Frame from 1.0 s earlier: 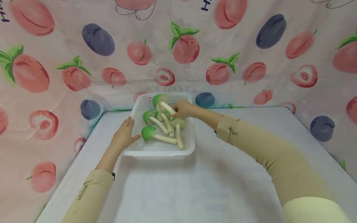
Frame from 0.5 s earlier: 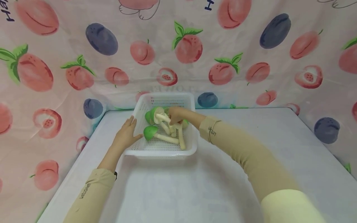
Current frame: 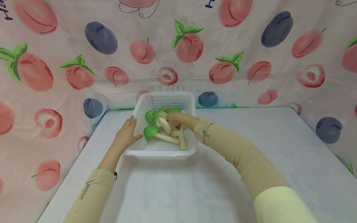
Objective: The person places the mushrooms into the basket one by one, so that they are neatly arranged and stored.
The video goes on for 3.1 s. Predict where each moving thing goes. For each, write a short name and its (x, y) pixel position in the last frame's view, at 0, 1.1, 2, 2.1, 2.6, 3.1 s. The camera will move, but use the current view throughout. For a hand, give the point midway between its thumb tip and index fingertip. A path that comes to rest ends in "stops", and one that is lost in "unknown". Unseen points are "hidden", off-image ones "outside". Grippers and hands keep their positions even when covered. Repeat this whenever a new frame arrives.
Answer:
right hand: (172, 129) (175, 123) (180, 121) (183, 121) (204, 123) (233, 128)

